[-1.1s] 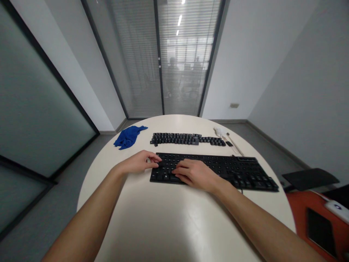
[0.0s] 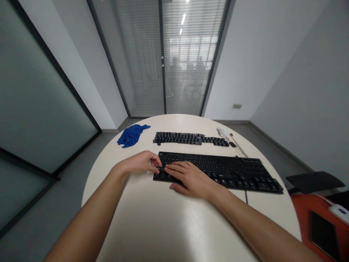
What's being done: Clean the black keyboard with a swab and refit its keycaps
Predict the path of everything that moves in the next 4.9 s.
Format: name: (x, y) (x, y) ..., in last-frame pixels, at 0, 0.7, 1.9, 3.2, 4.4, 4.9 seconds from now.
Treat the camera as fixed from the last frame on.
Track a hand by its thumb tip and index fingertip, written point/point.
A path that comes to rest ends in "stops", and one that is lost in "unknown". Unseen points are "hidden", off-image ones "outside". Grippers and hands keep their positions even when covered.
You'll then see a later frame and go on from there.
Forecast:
left hand: (159, 172)/(161, 169) (159, 172)/(159, 169) (160, 171)/(159, 170) (159, 169)/(161, 158) (157, 150)/(162, 143) (156, 151)/(159, 149)

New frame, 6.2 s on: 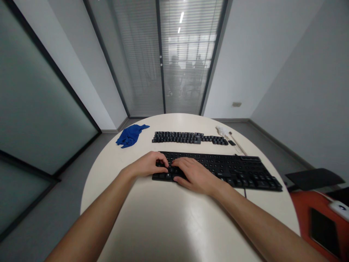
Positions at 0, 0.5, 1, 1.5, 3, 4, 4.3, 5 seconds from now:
left hand: (169, 171)/(169, 169) (169, 170)/(168, 169) (168, 171)/(168, 173) (165, 170)/(167, 172) (166, 169)/(166, 169) (152, 149)/(156, 139) (150, 148)/(154, 143) (150, 147)/(152, 141)

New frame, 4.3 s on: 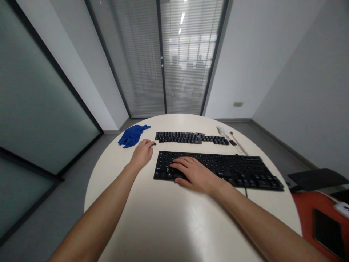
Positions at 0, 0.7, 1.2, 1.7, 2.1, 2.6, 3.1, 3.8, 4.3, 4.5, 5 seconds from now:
wide black keycap: (154, 144) (154, 143) (153, 146) (174, 154) (179, 158) (164, 158) (161, 162) stops
left hand: (152, 148)/(156, 143) (152, 147)/(154, 141) (153, 148)/(155, 145) (169, 155)/(173, 153) (176, 161)/(180, 156) (165, 159)/(171, 158) (161, 163)/(162, 163) (159, 165)/(157, 165) (160, 163)/(160, 159) (160, 163)/(160, 154) (159, 163)/(161, 151)
right hand: (176, 180)/(170, 167) (176, 180)/(170, 166) (176, 180)/(170, 167) (179, 164)/(178, 155) (181, 161)/(179, 157) (180, 162)/(179, 157) (173, 177)/(166, 163) (168, 184)/(160, 165) stops

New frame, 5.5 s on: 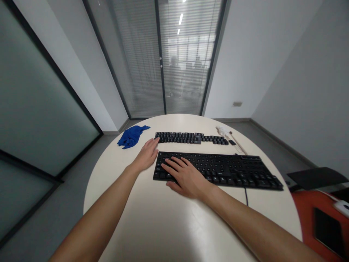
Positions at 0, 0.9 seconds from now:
left hand: (158, 150)/(161, 138) (159, 149)/(163, 145)

